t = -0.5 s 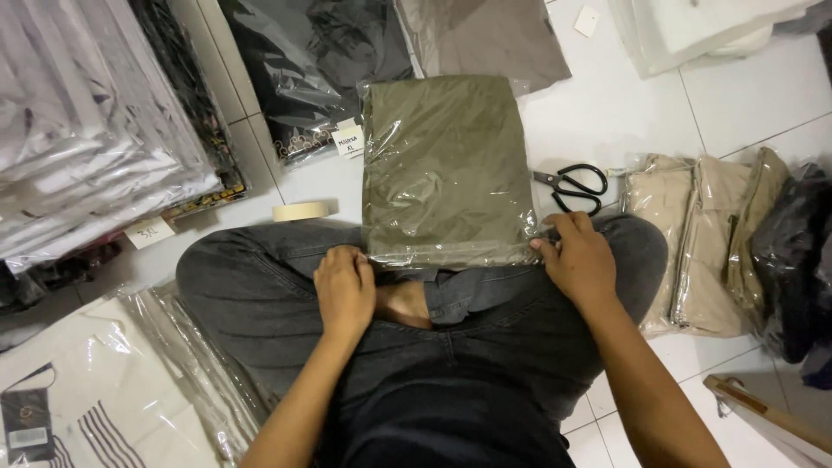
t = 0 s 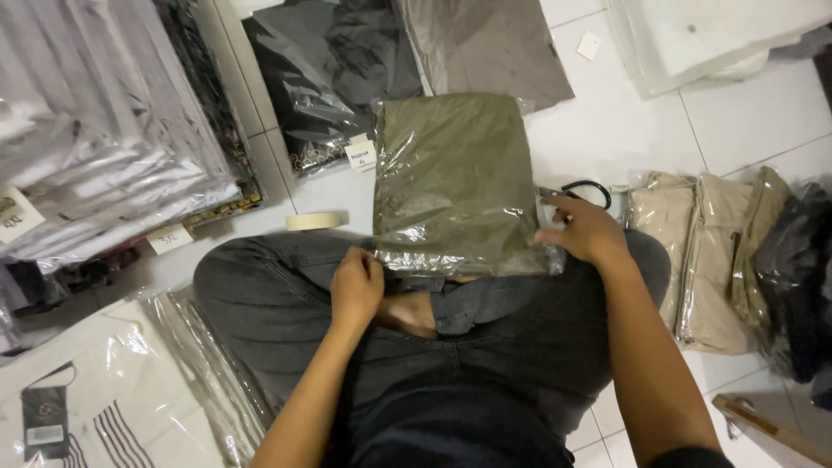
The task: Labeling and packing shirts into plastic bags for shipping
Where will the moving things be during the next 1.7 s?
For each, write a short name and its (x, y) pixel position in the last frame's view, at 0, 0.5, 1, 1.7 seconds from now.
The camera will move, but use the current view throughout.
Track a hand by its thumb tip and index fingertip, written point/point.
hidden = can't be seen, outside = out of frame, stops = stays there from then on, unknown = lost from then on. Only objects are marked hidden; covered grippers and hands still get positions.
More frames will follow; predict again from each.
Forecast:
olive green shirt in clear plastic bag: (455, 185) (456, 178) (464, 155) (419, 103)
left hand: (373, 263)/(372, 264) (371, 253)/(376, 260) (384, 234)/(353, 194) (372, 178)/(360, 167)
right hand: (534, 239)/(547, 206) (470, 258)/(466, 237) (551, 213)/(551, 215) (490, 66)/(514, 31)

